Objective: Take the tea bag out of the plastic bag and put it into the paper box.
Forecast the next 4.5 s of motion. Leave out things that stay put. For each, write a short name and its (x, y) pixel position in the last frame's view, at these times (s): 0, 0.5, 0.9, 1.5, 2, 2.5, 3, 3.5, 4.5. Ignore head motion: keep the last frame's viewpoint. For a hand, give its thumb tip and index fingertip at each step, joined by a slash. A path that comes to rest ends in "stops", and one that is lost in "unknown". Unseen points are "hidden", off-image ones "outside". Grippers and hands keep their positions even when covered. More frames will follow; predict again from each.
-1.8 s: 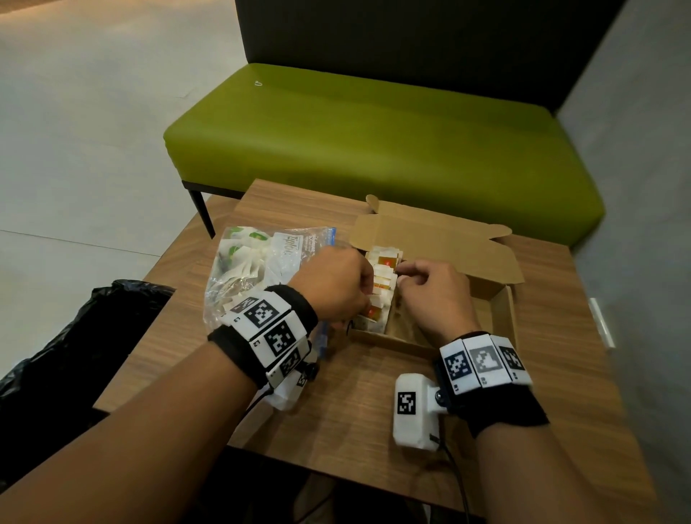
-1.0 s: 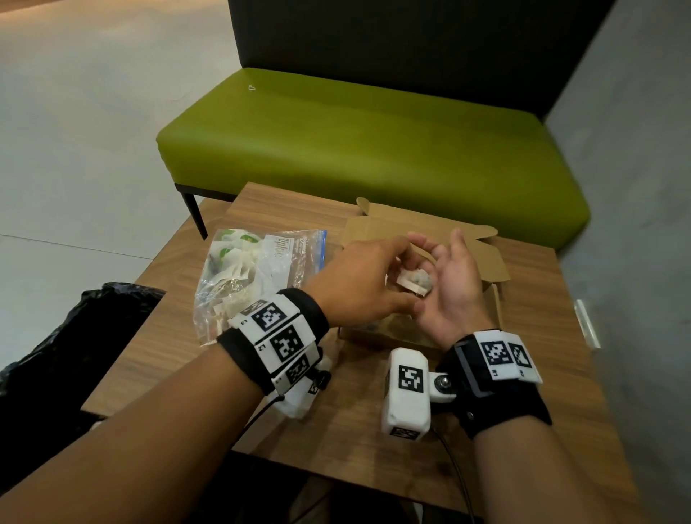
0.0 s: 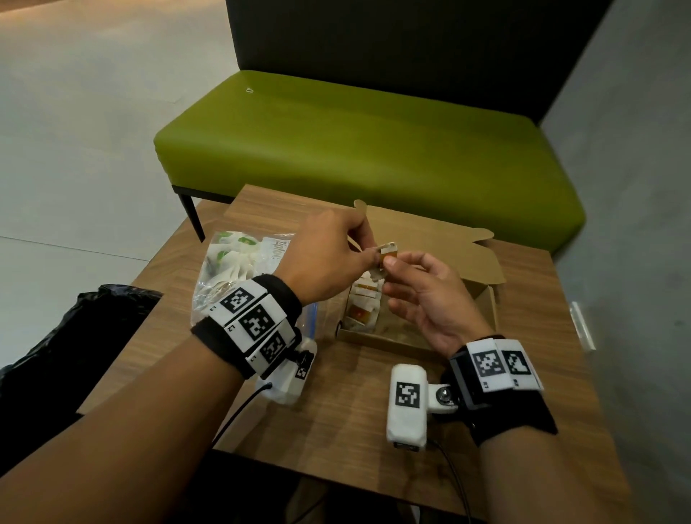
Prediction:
tea bag with orange tag: (383, 257) (379, 260) (375, 261) (379, 236) (379, 231) (378, 238) (368, 224) (380, 250) (380, 265)
left hand: (381, 249)/(370, 250) (371, 241)/(374, 242) (378, 236)/(375, 241) (371, 211)/(368, 217) (372, 211)/(378, 222) (388, 234)/(386, 235) (362, 204)/(364, 219) (382, 224)/(377, 245) (373, 248)/(372, 265)
right hand: (386, 259)/(391, 255) (389, 254)/(393, 258) (414, 261)/(407, 255) (370, 251)/(359, 245) (376, 249)/(371, 240) (373, 253)/(369, 245) (369, 266)/(357, 274) (383, 259)/(372, 259) (392, 252)/(392, 246)

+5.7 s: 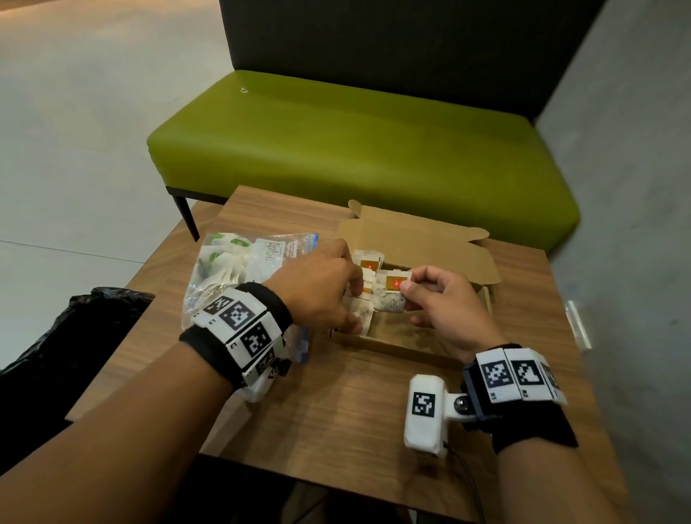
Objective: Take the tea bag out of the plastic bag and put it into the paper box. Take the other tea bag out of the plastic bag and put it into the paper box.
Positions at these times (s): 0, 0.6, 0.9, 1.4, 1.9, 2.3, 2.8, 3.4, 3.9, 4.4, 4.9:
tea bag with orange tag: (391, 292) (363, 313) (354, 300) (353, 309) (357, 319) (359, 319) (360, 318) (344, 311) stops
clear plastic zip bag: (243, 272) (243, 272) (243, 272) (243, 272) (243, 272) (243, 272) (243, 272) (243, 272) (243, 272) (181, 294) (155, 295)
left hand: (366, 327)/(359, 292) (355, 308)/(368, 291) (354, 297)/(352, 294) (351, 312)/(351, 304) (353, 320)/(356, 315) (350, 321)/(354, 317) (352, 320)/(358, 314) (353, 284)/(352, 273) (261, 220)/(230, 198) (215, 262)/(194, 269) (201, 284)/(199, 274)
right hand: (401, 282)/(401, 282) (369, 306)/(372, 305) (364, 331)/(366, 316) (357, 330)/(373, 323) (368, 333)/(377, 328) (362, 323)/(367, 321) (367, 308)/(366, 317) (353, 301)/(372, 293) (337, 276)/(345, 285) (282, 278)/(310, 291) (285, 280)/(261, 274)

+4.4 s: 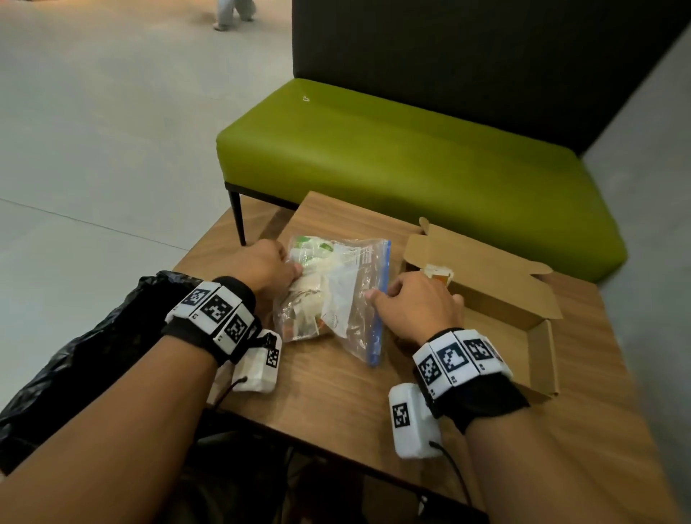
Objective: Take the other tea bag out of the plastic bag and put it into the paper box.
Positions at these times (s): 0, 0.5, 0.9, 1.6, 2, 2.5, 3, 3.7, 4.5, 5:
clear plastic zip bag: (333, 294) (323, 295) (322, 296) (327, 299) (329, 298) (329, 298) (327, 301) (324, 292) (392, 294) (392, 294)
bunch of white tea bags: hidden hidden hidden hidden hidden hidden (344, 281) (398, 259) (502, 210) (552, 279)
left hand: (302, 263)/(283, 267) (289, 281)/(292, 272) (296, 266)/(312, 251) (331, 269)/(336, 264) (320, 251)/(328, 244) (308, 252)/(313, 243) (314, 273)/(320, 265) (294, 268)/(300, 260) (484, 176)/(484, 176) (555, 273)/(551, 248)
right hand: (367, 285)/(389, 299) (369, 287)/(354, 279) (357, 293)/(355, 301) (360, 287)/(361, 277) (370, 294)/(368, 291) (370, 284)/(368, 280) (365, 297)/(363, 299) (416, 256)/(412, 250) (516, 201)/(496, 186) (604, 253)/(534, 244)

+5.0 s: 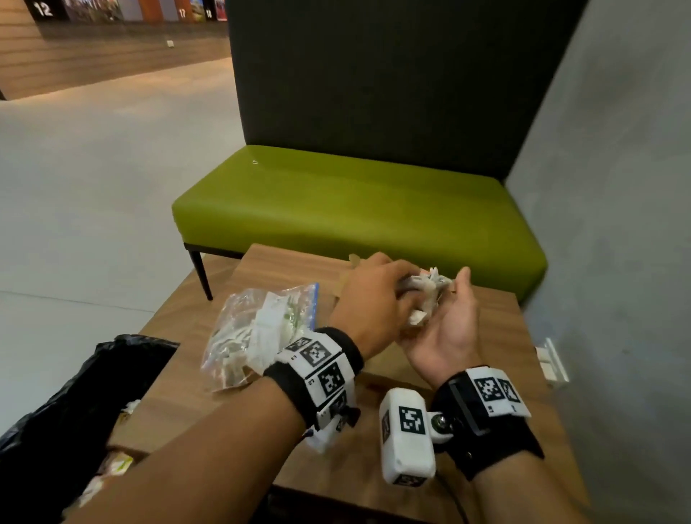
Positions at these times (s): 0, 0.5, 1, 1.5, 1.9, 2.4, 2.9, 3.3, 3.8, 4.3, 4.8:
bunch of white tea bags: (426, 294) (441, 328) (419, 332) (461, 332) (459, 334) (461, 347) (434, 331) (420, 332) (415, 336) (401, 349) (419, 327)
tea bag with green tag: hidden hidden (412, 306) (399, 296) (412, 289) (378, 270) (390, 293) (390, 299) (390, 285) (368, 279) (389, 301)
left hand: (424, 289)/(422, 269) (434, 315)/(428, 297) (424, 304)/(420, 292) (394, 304)/(399, 286) (412, 277)/(415, 292) (379, 263)/(383, 261) (394, 278)/(398, 280) (389, 288)/(392, 288) (385, 276)/(384, 277) (363, 265)/(360, 267) (386, 291)/(385, 289)
right hand: (463, 267)/(407, 267) (456, 294)/(433, 301) (423, 280)/(393, 289) (457, 287)/(461, 305) (444, 312)/(445, 300) (451, 319)/(449, 321) (408, 304)/(406, 289) (395, 300)/(399, 301) (388, 309)/(391, 318) (372, 331)/(370, 331) (394, 311)/(400, 306)

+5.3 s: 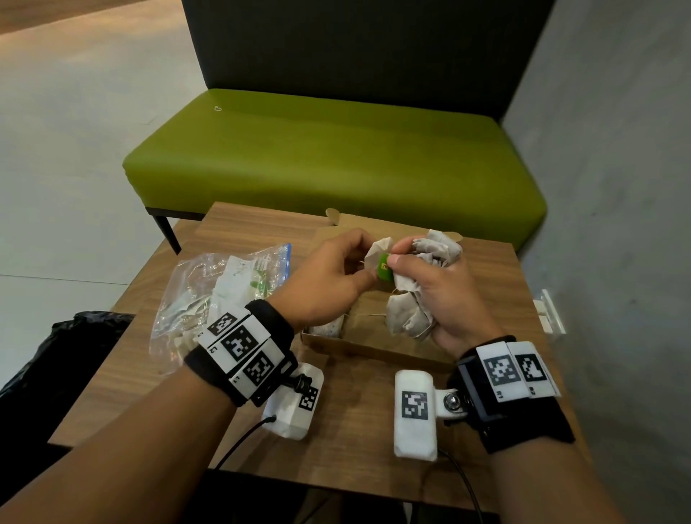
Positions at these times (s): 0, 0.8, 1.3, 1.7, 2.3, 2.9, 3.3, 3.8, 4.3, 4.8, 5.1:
bunch of white tea bags: (417, 283) (413, 283) (413, 282) (394, 278) (419, 277) (415, 275) (412, 279) (463, 299) (468, 332) stops
tea bag with green tag: (377, 260) (371, 269) (372, 275) (359, 261) (373, 276) (372, 282) (366, 274) (411, 275) (436, 298) (429, 303) (430, 300)
left hand: (384, 268)/(385, 261) (374, 248)/(375, 270) (376, 257)/(381, 270) (365, 249)/(365, 268) (378, 263)/(381, 259) (371, 258)/(383, 259) (367, 257)/(376, 248) (417, 256)/(417, 253) (436, 283)/(437, 281) (429, 289)/(432, 289) (429, 281)/(429, 283)
right hand: (387, 260)/(393, 255) (378, 265)/(384, 240) (382, 257)/(390, 256) (353, 282)/(372, 262) (393, 248)/(401, 246) (385, 252)/(391, 252) (381, 263)/(385, 249) (446, 259)/(448, 266) (444, 313)/(460, 308) (446, 319)/(456, 311) (448, 319)/(458, 309)

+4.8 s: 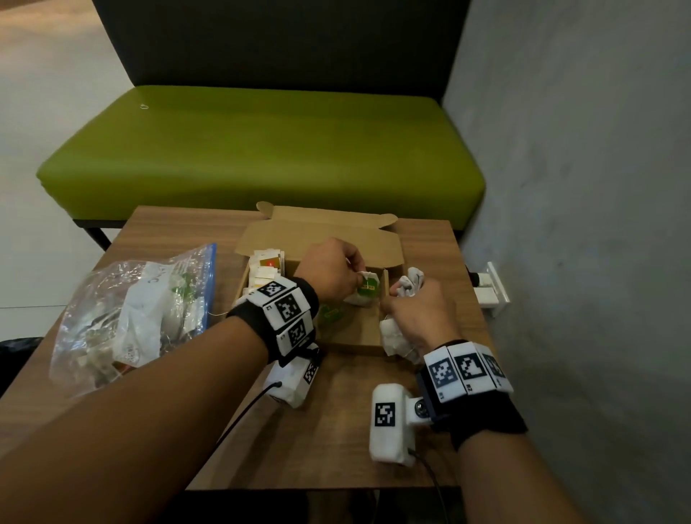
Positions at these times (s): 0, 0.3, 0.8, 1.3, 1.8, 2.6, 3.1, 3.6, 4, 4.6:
bunch of white tea bags: (402, 314) (401, 314) (400, 314) (412, 298) (400, 299) (380, 296) (377, 296) (380, 299) (380, 299) (274, 303)
green tag on a string: (331, 314) (331, 314) (331, 314) (331, 314) (331, 314) (331, 321) (335, 314) (346, 319) (328, 300) (241, 205)
left hand: (361, 275)/(364, 273) (362, 266)/(361, 268) (362, 298)/(338, 286) (359, 277)/(338, 278) (332, 317)/(324, 307) (321, 315)/(316, 309) (334, 315)/(327, 299) (332, 324)/(329, 317) (312, 293)/(319, 296) (238, 185)/(236, 195)
right hand: (380, 302)/(391, 293) (382, 302)/(392, 291) (380, 300)/(392, 290) (395, 263)/(408, 271) (378, 271)/(389, 271) (365, 264)/(372, 268) (363, 264)/(369, 266) (363, 268)/(368, 268) (367, 268)/(371, 270) (234, 293)/(235, 274)

